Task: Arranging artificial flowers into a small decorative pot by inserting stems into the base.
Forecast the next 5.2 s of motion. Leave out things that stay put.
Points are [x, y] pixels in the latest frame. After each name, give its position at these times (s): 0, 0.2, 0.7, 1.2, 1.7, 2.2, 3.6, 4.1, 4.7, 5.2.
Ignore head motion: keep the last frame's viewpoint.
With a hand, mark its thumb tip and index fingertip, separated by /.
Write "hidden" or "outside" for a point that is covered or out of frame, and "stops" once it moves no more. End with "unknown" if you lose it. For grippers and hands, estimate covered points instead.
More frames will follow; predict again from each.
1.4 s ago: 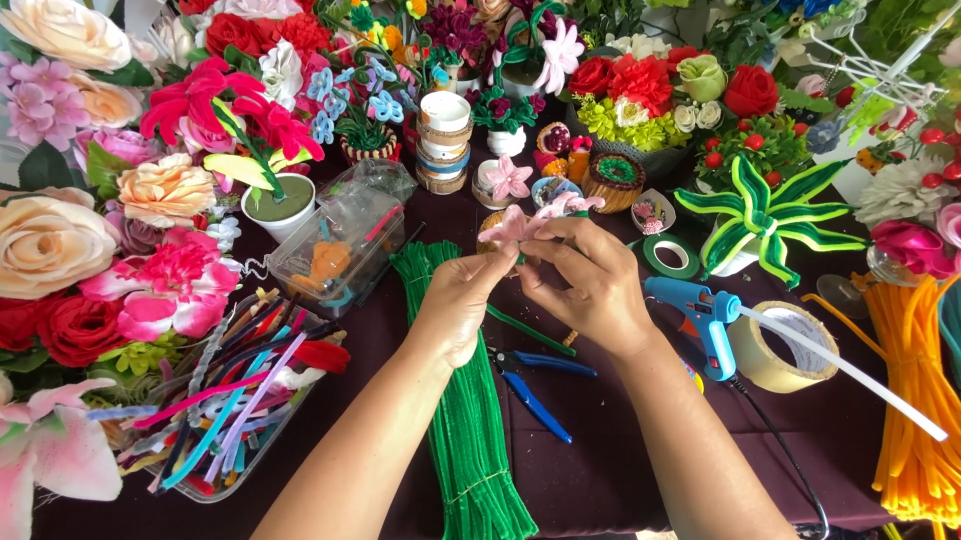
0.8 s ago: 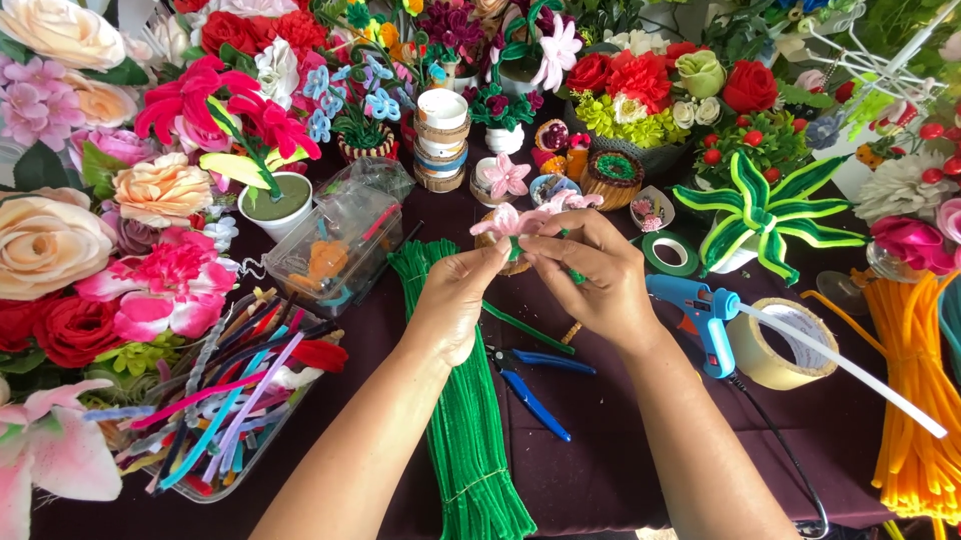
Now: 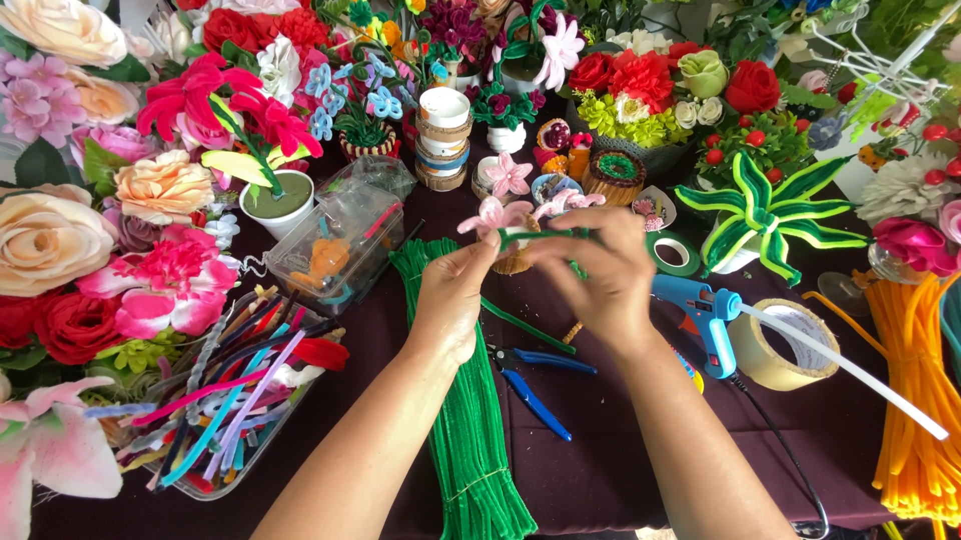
pink pipe-cleaner flower with green stem: [497, 222] [485, 218] [497, 221] [493, 219] [500, 221] [510, 220] [517, 237] [513, 244] [506, 245] [503, 249]
left hand: [502, 234]/[513, 243] [489, 230]/[500, 235] [504, 235]/[513, 238] [493, 234]/[504, 236] [501, 233]/[513, 238] [511, 237]/[518, 243] [522, 254]/[537, 243] [514, 244]/[521, 236] [510, 245]/[514, 235] [507, 250]/[509, 239]
right hand: [530, 250]/[531, 248] [600, 214]/[586, 234] [513, 245]/[514, 242] [501, 251]/[506, 246] [510, 247]/[513, 247] [512, 250]/[521, 246] [537, 256]/[544, 249] [535, 243]/[539, 244] [526, 250]/[530, 247] [527, 247]/[524, 250]

